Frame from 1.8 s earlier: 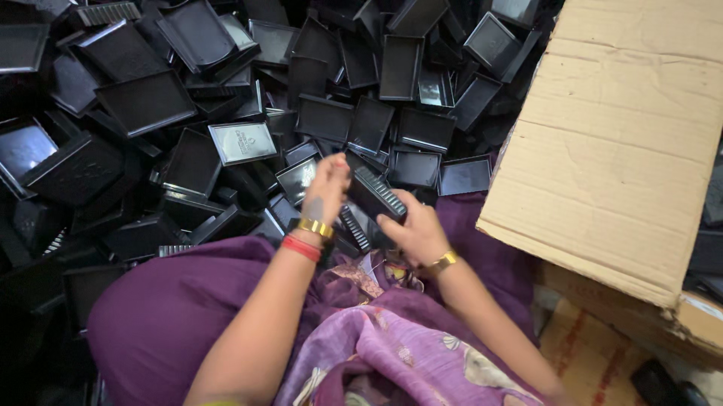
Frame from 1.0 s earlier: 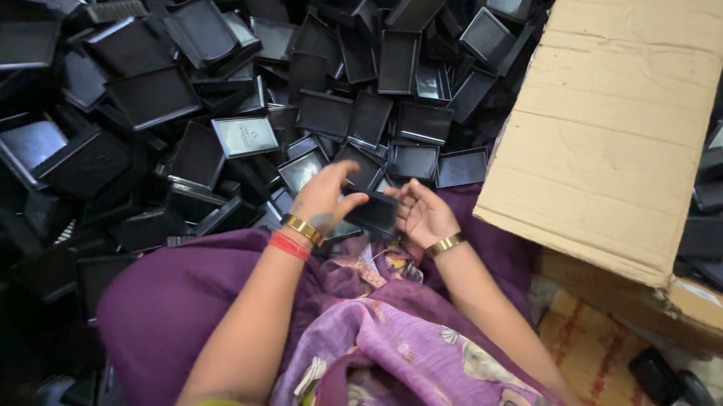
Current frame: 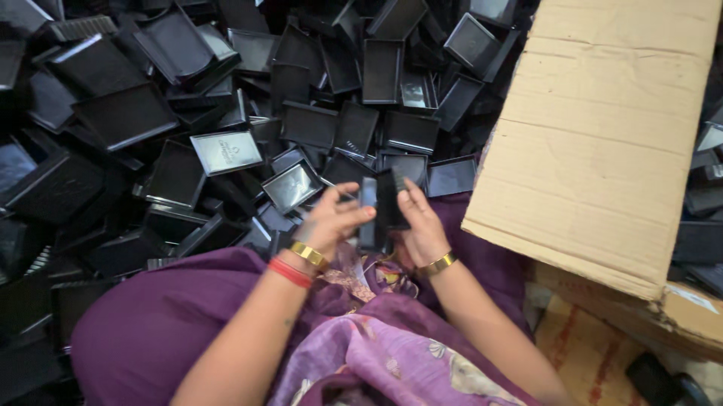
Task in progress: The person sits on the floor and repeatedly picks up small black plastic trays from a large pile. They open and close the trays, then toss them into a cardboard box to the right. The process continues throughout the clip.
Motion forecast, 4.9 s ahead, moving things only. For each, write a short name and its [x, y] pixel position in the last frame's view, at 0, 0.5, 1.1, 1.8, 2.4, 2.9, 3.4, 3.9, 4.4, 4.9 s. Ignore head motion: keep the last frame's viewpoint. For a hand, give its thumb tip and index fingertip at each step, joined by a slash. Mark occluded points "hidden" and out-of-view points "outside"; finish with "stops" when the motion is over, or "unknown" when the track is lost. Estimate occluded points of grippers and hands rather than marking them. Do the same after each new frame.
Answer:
black ribbed plastic tray: [391, 201] [367, 217] hidden hidden hidden hidden hidden hidden hidden hidden
glossy black lid with logo: [226, 151] [226, 151] [226, 151] [277, 152] [360, 204] [653, 113] hidden hidden hidden hidden
black plastic tray: hidden hidden [374, 227] [380, 205] [371, 208] [663, 116] hidden hidden hidden hidden
black plastic tray: hidden hidden hidden hidden hidden [377, 228] [390, 203] [376, 205] [382, 188] [384, 191]
black plastic tray lid: hidden hidden hidden hidden [200, 179] [200, 179] [200, 179] [206, 160] [358, 190] [364, 186]
left hand: [368, 212]/[352, 184] [367, 194]/[342, 191] [356, 207]/[337, 177] [288, 180]/[274, 164] [370, 185]/[354, 179] [301, 180]/[284, 171] [281, 174]/[266, 170] [238, 165]/[228, 150] [354, 205]/[359, 171] [380, 212]/[351, 165]
right hand: [405, 195]/[398, 180] [365, 228]/[365, 219] [422, 203]/[430, 173] [396, 196]/[378, 189] [367, 231]/[371, 196] [540, 194]/[528, 140] [389, 204]/[383, 188] [379, 206]/[373, 195] [400, 193]/[376, 186] [390, 203]/[387, 180]

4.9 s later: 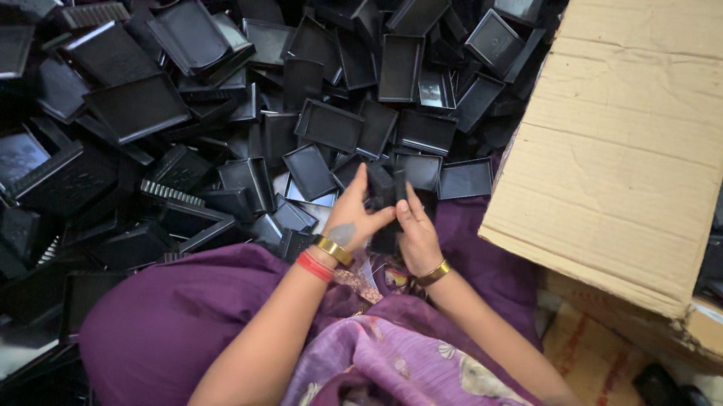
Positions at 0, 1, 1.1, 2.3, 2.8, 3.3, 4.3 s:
black plastic tray: [395, 189] [389, 204] [390, 208] [385, 199] hidden hidden hidden
left hand: [391, 211]/[363, 162] [386, 217]/[377, 156] [387, 219]/[379, 157] [372, 179]/[356, 166] [41, 376]/outside outside unknown
right hand: [402, 203]/[399, 179] [403, 206]/[396, 181] [402, 207]/[395, 181] [408, 197]/[404, 185] [548, 295]/[593, 264] [386, 260]/[382, 230] outside/[580, 384]

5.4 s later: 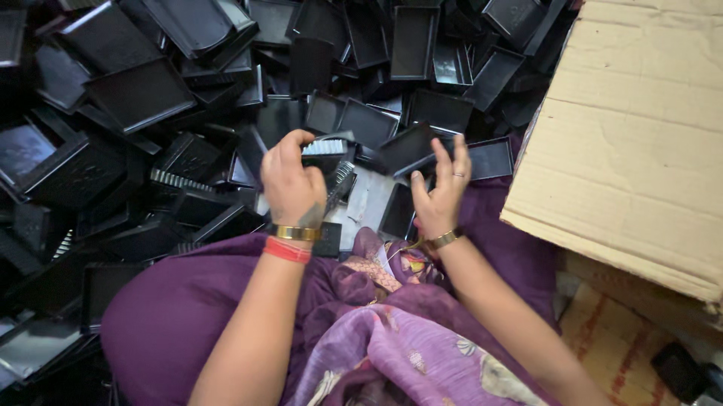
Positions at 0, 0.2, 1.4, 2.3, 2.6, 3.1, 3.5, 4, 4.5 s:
black ribbed plastic tray: [324, 152] [367, 186] [387, 179] hidden hidden hidden hidden hidden hidden
black ribbed plastic tray: [407, 150] [404, 160] [404, 160] [404, 160] [406, 168] [398, 177] [377, 178] hidden hidden
black plastic tray lid: hidden hidden hidden [329, 171] [331, 173] [373, 186] [363, 192] hidden hidden
black plastic tray lid: hidden hidden hidden hidden hidden [363, 146] [363, 146] [363, 146] [428, 180]
black ribbed plastic tray: hidden hidden hidden hidden hidden [329, 122] [329, 122] [329, 122] [328, 148]
left hand: [308, 171]/[306, 139] [351, 190]/[349, 158] [360, 183]/[353, 156] [291, 157]/[251, 137] [346, 186]/[314, 147] [379, 191]/[354, 154] [367, 183]/[347, 163] [316, 171]/[306, 154] [349, 181]/[339, 152]
right hand: [414, 176]/[428, 150] [381, 213]/[417, 155] [394, 173]/[387, 154] [439, 166]/[437, 137] [407, 169]/[399, 153] [398, 192]/[402, 158] [375, 221]/[380, 178] [537, 169]/[545, 130] [437, 173]/[417, 163]

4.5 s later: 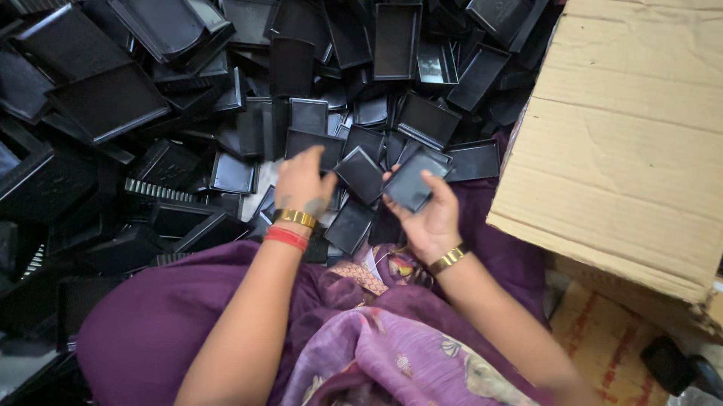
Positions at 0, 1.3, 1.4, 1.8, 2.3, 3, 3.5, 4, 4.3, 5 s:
black plastic tray lid: [416, 179] [381, 179] [375, 185] [362, 189] hidden hidden hidden hidden hidden hidden
black ribbed plastic tray: [313, 149] [356, 188] [358, 191] [367, 181] hidden hidden hidden hidden hidden hidden
black ribbed plastic tray: hidden [273, 158] [273, 158] [273, 158] [295, 149] [363, 164] [375, 162] [357, 176] [364, 171] [348, 215]
black plastic tray lid: [349, 226] [349, 226] [349, 226] [349, 226] [349, 226] [348, 201] [347, 183] [327, 162] [350, 179] [343, 209]
left hand: [336, 182]/[325, 153] [361, 192]/[333, 141] [363, 197]/[338, 145] [338, 169]/[319, 153] [283, 156]/[275, 138] [351, 185]/[340, 144] [352, 191]/[343, 155] [337, 177]/[312, 153] [356, 188]/[332, 155] [333, 169]/[330, 175]
right hand: [424, 173]/[404, 163] [393, 184]/[380, 167] [386, 188]/[374, 169] [372, 207]/[381, 183] [374, 215]/[357, 197] [390, 175]/[387, 161] [394, 178]/[397, 166] [372, 206]/[370, 171] [379, 195]/[374, 167] [356, 219]/[354, 212]

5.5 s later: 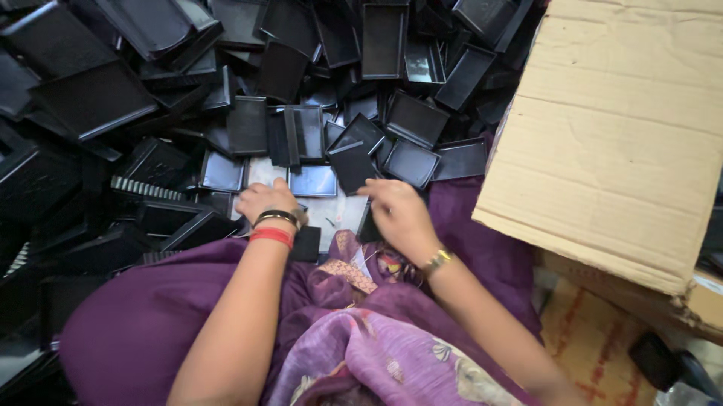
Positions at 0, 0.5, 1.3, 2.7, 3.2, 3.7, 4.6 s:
black plastic tray: [352, 167] [354, 181] [357, 183] hidden hidden hidden hidden
black plastic tray lid: hidden hidden hidden [343, 166] [322, 178] [332, 168] [369, 177]
black plastic tray: hidden hidden hidden [366, 193] [364, 187] [383, 157] [376, 175]
left hand: [302, 218]/[276, 188] [349, 183]/[331, 168] [341, 207]/[331, 188] [332, 201]/[330, 190] [312, 175]/[298, 175] [342, 186]/[325, 153] [326, 168]/[312, 161]
right hand: [380, 198]/[365, 188] [363, 196]/[382, 156] [361, 198]/[365, 165] [571, 169]/[585, 132] [358, 208]/[375, 162] [383, 175]/[388, 149] [390, 191]/[397, 172]

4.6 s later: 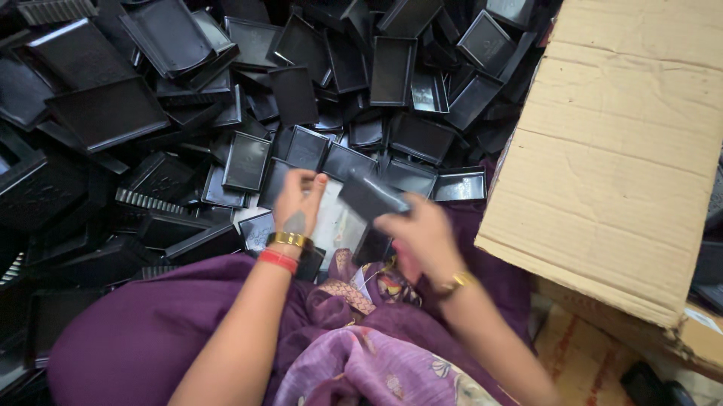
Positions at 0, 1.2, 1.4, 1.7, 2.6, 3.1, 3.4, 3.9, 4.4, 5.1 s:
black ribbed plastic tray: hidden [357, 202] [387, 180] [381, 187] [579, 140] hidden hidden hidden hidden hidden
black plastic tray lid: hidden [326, 192] [331, 199] [363, 197] [575, 135] hidden hidden hidden hidden hidden
black plastic tray: hidden hidden hidden hidden [381, 238] [372, 192] [317, 202] hidden hidden hidden
black plastic tray lid: hidden [299, 174] [299, 174] [299, 174] [298, 174] [335, 172] hidden hidden hidden hidden
large black plastic tray: [107, 114] [107, 114] [107, 114] [107, 114] [107, 114] [107, 114] [107, 114] [215, 123] hidden hidden
left hand: [327, 186]/[313, 179] [322, 209]/[320, 196] [327, 220]/[322, 191] [365, 212]/[345, 176] [306, 171]/[280, 157] [337, 200]/[332, 174] [187, 108]/[150, 85] [281, 145]/[255, 93] [280, 209]/[271, 173] [270, 194]/[249, 155]
right hand: [391, 213]/[399, 194] [357, 223]/[365, 198] [385, 190]/[390, 173] [389, 191]/[381, 177] [509, 205]/[493, 182] [382, 203]/[379, 183] [370, 213]/[371, 187] [335, 255]/[316, 221] [346, 225]/[348, 209] [356, 223]/[356, 205]

